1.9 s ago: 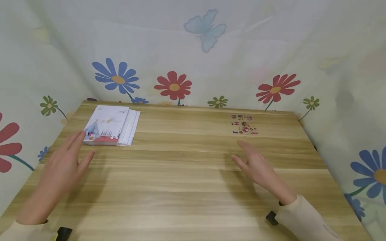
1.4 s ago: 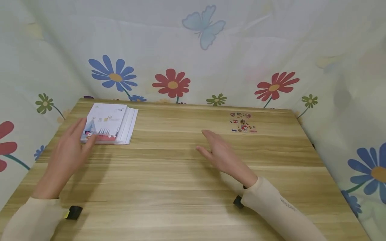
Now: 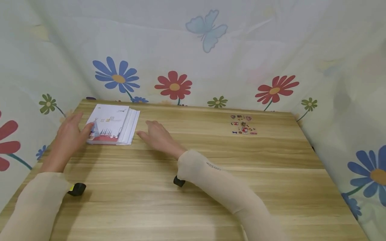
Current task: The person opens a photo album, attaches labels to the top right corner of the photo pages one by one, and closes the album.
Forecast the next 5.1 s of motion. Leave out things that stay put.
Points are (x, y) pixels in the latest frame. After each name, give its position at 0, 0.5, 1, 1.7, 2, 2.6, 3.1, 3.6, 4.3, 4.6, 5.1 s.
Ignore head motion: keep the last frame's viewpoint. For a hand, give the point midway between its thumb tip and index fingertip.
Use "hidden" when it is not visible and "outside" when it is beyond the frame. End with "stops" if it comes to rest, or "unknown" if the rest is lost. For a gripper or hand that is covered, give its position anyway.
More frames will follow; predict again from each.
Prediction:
white photo album: (112, 125) (112, 125) (113, 124) (116, 128) (119, 130) (125, 134) (130, 136) (135, 139) (140, 143) (145, 145) (152, 148)
left hand: (86, 117) (88, 119) (92, 124) (98, 130) (102, 134) (108, 136) (113, 136) (118, 139) (125, 143) (128, 145) (136, 148)
right hand: (141, 126) (130, 129) (125, 129) (126, 133) (130, 133) (134, 136) (139, 139) (143, 141) (149, 145) (153, 147) (160, 151)

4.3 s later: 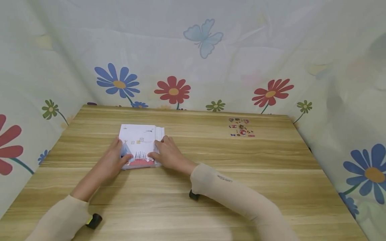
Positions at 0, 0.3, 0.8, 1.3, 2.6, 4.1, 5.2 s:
white photo album: (141, 146) (145, 148) (152, 150) (159, 154) (178, 159) (201, 163) (205, 164)
left hand: (125, 146) (129, 148) (136, 151) (144, 155) (163, 162) (187, 168) (196, 171)
right hand: (150, 147) (153, 150) (160, 153) (167, 158) (186, 163) (208, 167) (212, 160)

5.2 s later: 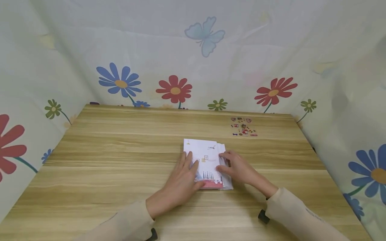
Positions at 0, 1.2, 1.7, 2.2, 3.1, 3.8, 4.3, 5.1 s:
white photo album: (206, 163) (206, 164) (205, 164) (205, 163) (202, 164) (194, 163) (190, 164) (188, 166)
left hand: (197, 170) (202, 175) (202, 176) (198, 164) (175, 157) (158, 161) (149, 163) (147, 173)
right hand: (214, 160) (214, 144) (208, 142) (207, 144) (206, 147) (206, 147) unknown

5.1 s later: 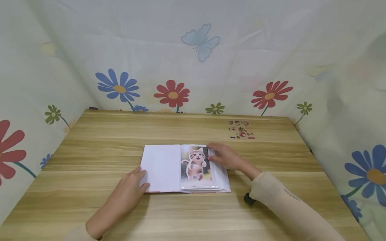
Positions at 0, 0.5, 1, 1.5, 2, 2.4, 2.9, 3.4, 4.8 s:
left hand: (145, 176) (146, 179) (146, 180) (148, 182) (150, 178) (155, 172) (168, 166) (179, 158) (210, 153)

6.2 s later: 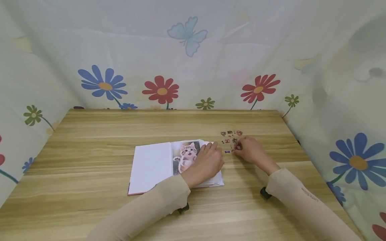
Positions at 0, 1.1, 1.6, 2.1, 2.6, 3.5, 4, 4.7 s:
clear sticker sheet: (233, 142) (236, 160) (236, 160) (236, 160) (236, 160) stops
right hand: (230, 149) (235, 167) (235, 162) (230, 154) (230, 154) (230, 154) (219, 148) (219, 149)

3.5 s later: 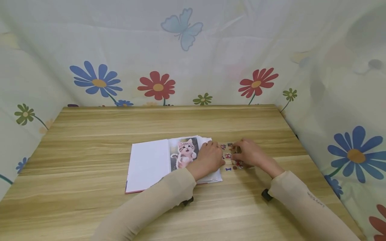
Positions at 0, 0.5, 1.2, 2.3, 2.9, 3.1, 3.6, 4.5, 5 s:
small pink sticker: (223, 147) (222, 145) (221, 146) (226, 146) (230, 146) (230, 146) (230, 144) (209, 138) (198, 139)
left hand: (217, 158) (218, 157) (217, 157) (217, 160) (216, 160) (217, 159) (214, 153) (180, 148) (185, 157)
right hand: (227, 150) (217, 144) (217, 145) (221, 144) (225, 143) (226, 143) (225, 139) (204, 135) (193, 137)

